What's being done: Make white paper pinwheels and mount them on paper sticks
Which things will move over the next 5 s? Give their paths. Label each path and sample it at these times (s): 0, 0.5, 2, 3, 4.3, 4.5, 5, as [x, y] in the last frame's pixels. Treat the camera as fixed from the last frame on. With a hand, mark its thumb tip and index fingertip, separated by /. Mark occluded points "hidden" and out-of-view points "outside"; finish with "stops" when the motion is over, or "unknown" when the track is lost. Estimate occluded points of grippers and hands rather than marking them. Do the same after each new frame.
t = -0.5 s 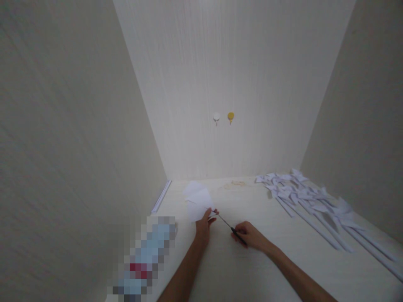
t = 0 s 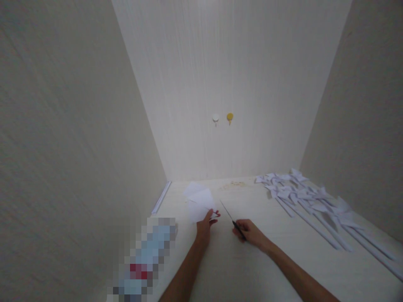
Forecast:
black-handled scissors: [234, 222] [246, 210] [258, 206] [239, 215] stops
creased white paper square: [202, 206] [224, 212] [229, 207] [222, 210] stops
left hand: [213, 210]/[214, 210] [232, 223]/[235, 229] [231, 222]/[231, 222] [229, 219]/[227, 217] stops
right hand: [232, 230]/[239, 235] [237, 219]/[240, 219] [245, 211]/[249, 209] [230, 226]/[235, 224] stops

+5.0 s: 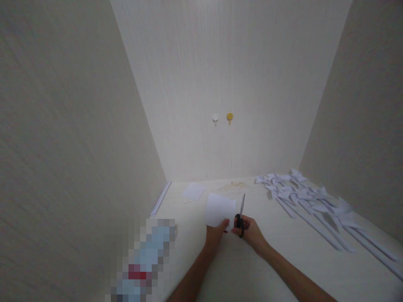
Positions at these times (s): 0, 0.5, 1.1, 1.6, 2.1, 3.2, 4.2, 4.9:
black-handled scissors: [241, 216] [241, 215] [242, 215] [241, 215] [241, 216] [242, 215] [234, 231] [232, 231]
creased white paper square: [221, 211] [222, 210] [223, 211] [223, 211] [224, 213] [222, 213] [199, 208] [199, 208]
left hand: [228, 219]/[226, 219] [229, 220]/[228, 221] [229, 221]/[228, 219] [230, 222]/[228, 218] [230, 223]/[228, 218] [230, 222]/[229, 220] [210, 210]/[211, 210] [211, 211]/[212, 211]
right hand: [231, 231]/[236, 226] [231, 229]/[234, 224] [231, 227]/[234, 225] [231, 227]/[231, 222] [231, 228]/[231, 221] [231, 227]/[238, 225] [231, 239]/[242, 243] [231, 237]/[241, 243]

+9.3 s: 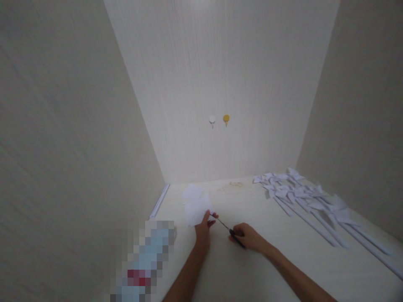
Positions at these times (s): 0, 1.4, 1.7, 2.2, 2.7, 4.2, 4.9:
black-handled scissors: [230, 231] [230, 231] [230, 231] [231, 229] [246, 210] [242, 211] [243, 211]
creased white paper square: [198, 209] [198, 209] [198, 209] [193, 210] [199, 208] [204, 211] [220, 215]
left hand: [210, 212]/[210, 212] [209, 211]/[211, 213] [209, 211]/[210, 213] [206, 210]/[205, 210] [210, 212]/[211, 214] [214, 214]/[215, 216] [228, 224]/[228, 225]
right hand: [229, 237]/[238, 242] [230, 236]/[237, 244] [230, 237]/[238, 244] [233, 234]/[239, 237] [250, 216]/[251, 215] [251, 214]/[249, 209] [231, 222]/[232, 237]

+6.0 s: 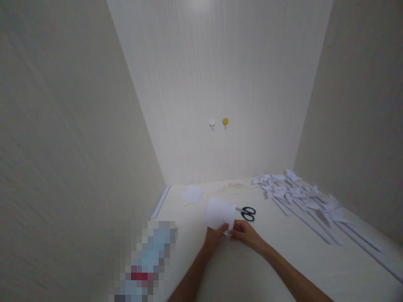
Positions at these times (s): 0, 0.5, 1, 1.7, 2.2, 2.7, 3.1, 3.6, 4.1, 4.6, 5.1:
left hand: [226, 223]/[224, 217] [226, 222]/[222, 217] [226, 222]/[224, 219] [228, 224]/[227, 219] [227, 222]/[226, 221] [221, 216]/[221, 218] [223, 218]/[222, 219] [221, 216]/[219, 218] [228, 222]/[227, 221] stops
right hand: [229, 231]/[230, 233] [230, 232]/[234, 234] [230, 231]/[233, 232] [231, 223]/[236, 227] [237, 216]/[241, 221] [230, 223]/[232, 229] [235, 217]/[240, 220] [234, 218]/[236, 223] [230, 225]/[234, 230] stops

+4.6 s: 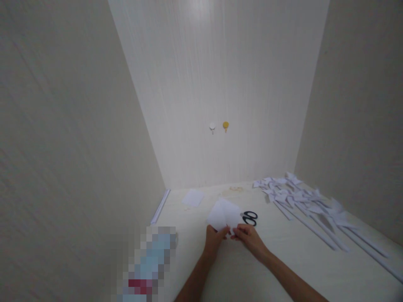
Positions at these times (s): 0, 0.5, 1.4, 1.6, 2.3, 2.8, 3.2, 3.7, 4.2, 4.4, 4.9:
left hand: [229, 227]/[229, 230] [229, 226]/[228, 229] [227, 225]/[225, 226] [228, 226]/[226, 227] [229, 227]/[226, 224] [229, 227]/[227, 226] [228, 226]/[226, 225] [228, 226]/[225, 226] [228, 226]/[225, 224] [228, 227]/[225, 224] [229, 229]/[226, 221]
right hand: [232, 229]/[236, 237] [232, 229]/[235, 238] [230, 238]/[234, 239] [230, 238]/[233, 240] [232, 234]/[238, 239] [230, 236]/[234, 241] [229, 236]/[232, 241] [230, 235]/[235, 240] [229, 234]/[234, 240] [230, 231]/[235, 238] [231, 227]/[233, 232]

